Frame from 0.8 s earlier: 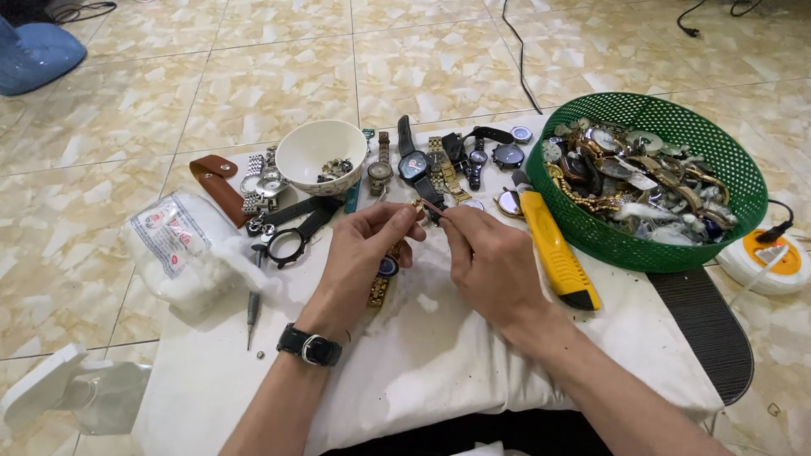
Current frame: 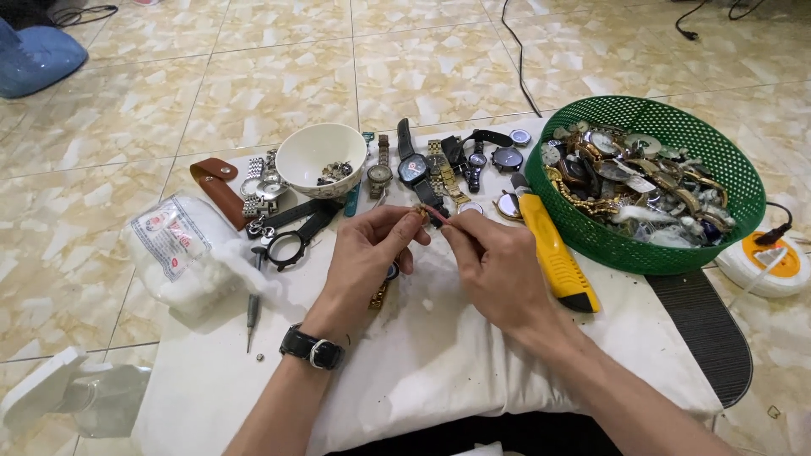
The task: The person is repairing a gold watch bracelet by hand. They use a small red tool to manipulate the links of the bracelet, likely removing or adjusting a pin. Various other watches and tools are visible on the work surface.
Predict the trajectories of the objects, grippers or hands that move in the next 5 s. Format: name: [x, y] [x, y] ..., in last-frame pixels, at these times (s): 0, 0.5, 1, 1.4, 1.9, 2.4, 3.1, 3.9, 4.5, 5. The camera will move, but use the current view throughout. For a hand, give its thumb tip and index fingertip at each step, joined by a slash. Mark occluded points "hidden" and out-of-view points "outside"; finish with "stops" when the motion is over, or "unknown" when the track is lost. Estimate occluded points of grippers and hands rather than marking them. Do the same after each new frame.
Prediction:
gold bracelet watch with blue dial: [392, 269] [392, 269] [396, 271] [397, 269] [402, 269] [403, 269] stops

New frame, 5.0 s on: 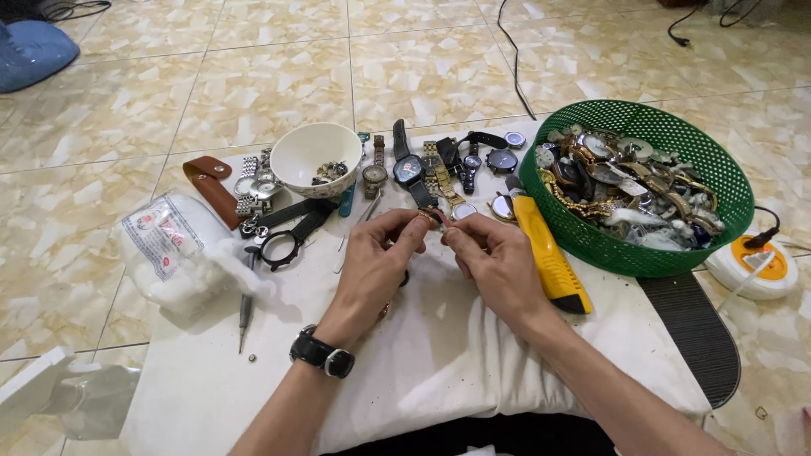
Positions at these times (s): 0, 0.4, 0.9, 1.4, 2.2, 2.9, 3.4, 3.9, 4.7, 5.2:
gold bracelet watch with blue dial: [403, 276] [402, 278] [401, 278] [403, 278] [402, 270] [397, 270] [394, 269] [385, 269] [390, 268] [373, 280]
small red tool: [441, 220] [441, 222] [440, 224] [442, 226] [453, 244] [445, 239] [457, 234] [438, 232] [440, 229] hidden
left hand: [422, 221]/[436, 224] [421, 222]/[433, 225] [419, 222]/[431, 222] [422, 223]/[432, 224] [419, 222]/[432, 200] [424, 224]/[428, 205] [403, 222]/[402, 202] [386, 227]/[383, 209] [389, 215]/[401, 218] [513, 188]/[537, 172]
right hand: [448, 231]/[440, 244] [448, 232]/[437, 244] [448, 234]/[438, 246] [451, 234]/[441, 248] [445, 231]/[441, 244] [443, 237]/[435, 247] [459, 242]/[452, 253] [438, 236]/[447, 240] [445, 236]/[440, 244] [513, 229]/[487, 235]

